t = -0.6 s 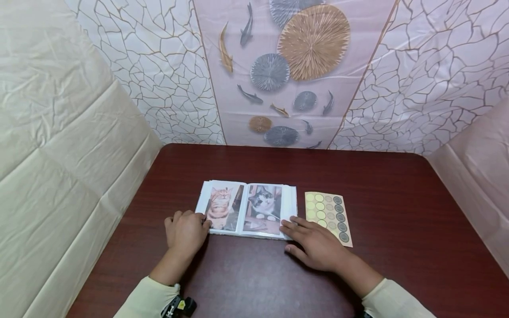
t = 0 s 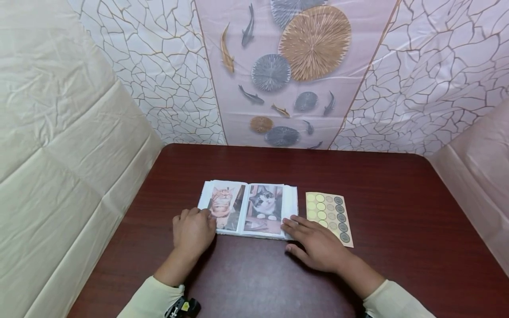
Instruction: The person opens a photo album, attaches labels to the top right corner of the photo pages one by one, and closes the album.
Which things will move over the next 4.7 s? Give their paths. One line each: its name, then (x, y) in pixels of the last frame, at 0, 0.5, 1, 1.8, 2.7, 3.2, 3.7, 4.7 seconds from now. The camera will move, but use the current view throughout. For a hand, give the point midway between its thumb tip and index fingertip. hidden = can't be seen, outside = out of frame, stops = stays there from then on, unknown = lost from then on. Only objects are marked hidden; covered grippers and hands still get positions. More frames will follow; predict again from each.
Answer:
left hand: (218, 218) (251, 219) (279, 231) (302, 242) (319, 245) (318, 234) (315, 221) (328, 221)
right hand: (289, 234) (300, 228) (312, 229) (329, 229) (333, 231) (333, 228) stops

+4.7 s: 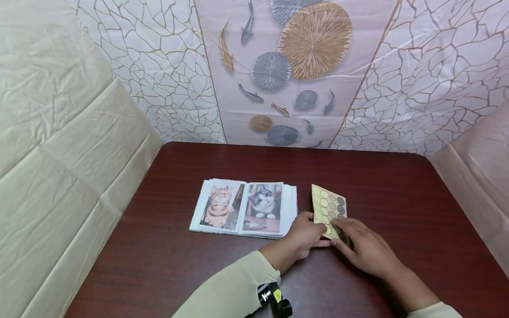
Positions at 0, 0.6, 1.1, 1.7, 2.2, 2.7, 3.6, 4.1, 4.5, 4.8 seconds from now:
left hand: (328, 221) (332, 227) (333, 227) (334, 227) (332, 228) stops
right hand: (336, 229) (341, 226) (342, 226) (344, 226) (344, 227) (345, 229) (343, 229) (343, 229) (346, 230) (347, 228)

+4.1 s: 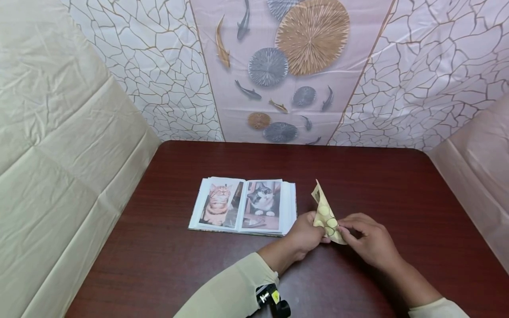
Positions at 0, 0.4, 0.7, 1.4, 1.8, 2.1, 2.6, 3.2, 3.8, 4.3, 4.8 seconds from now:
round tan sticker: hidden hidden (342, 223) (345, 222) (348, 220) (350, 220) (344, 222) (341, 224) (341, 223) (336, 215) (327, 209)
left hand: (333, 227) (333, 227) (332, 228) (329, 227) (329, 227) (328, 227) (331, 226) (321, 222) (308, 232) (271, 225) (251, 227)
right hand: (342, 226) (345, 226) (346, 225) (351, 223) (355, 221) (357, 220) (351, 222) (349, 222) (348, 222) (341, 217) (333, 211)

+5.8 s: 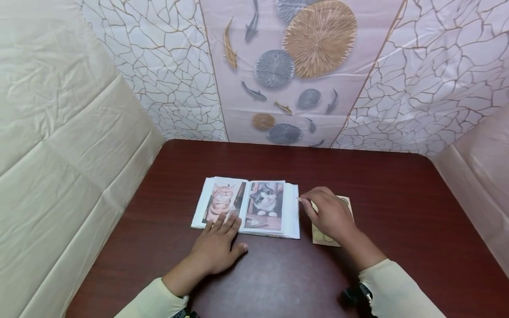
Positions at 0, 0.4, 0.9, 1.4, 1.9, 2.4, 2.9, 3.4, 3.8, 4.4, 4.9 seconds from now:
round tan sticker: (300, 200) (286, 193) (277, 189) (271, 187) (266, 185) (262, 184) (257, 183) (252, 182) (249, 182) stops
right hand: (306, 199) (291, 194) (282, 190) (278, 188) (271, 187) (268, 185) (263, 184) (258, 183) (254, 182) stops

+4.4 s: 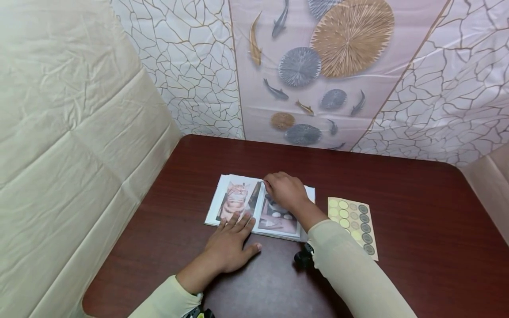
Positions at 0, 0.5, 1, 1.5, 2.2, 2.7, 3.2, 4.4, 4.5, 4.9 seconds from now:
right hand: (270, 181) (269, 182) (270, 181) (269, 182) (268, 186) (266, 188) (260, 191) (282, 201) (285, 202) (303, 208)

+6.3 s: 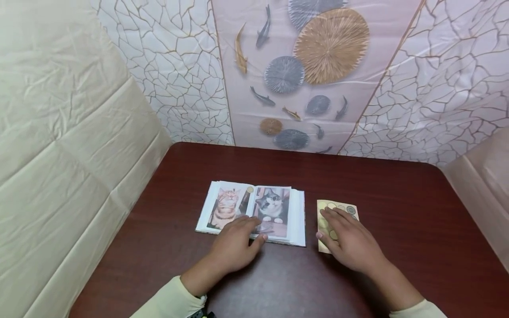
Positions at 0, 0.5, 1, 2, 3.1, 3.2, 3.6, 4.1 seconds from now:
left hand: (268, 227) (276, 228) (285, 232) (307, 242) (327, 253) (329, 253) (332, 249) (331, 241)
right hand: (323, 221) (331, 225) (333, 228) (341, 236) stops

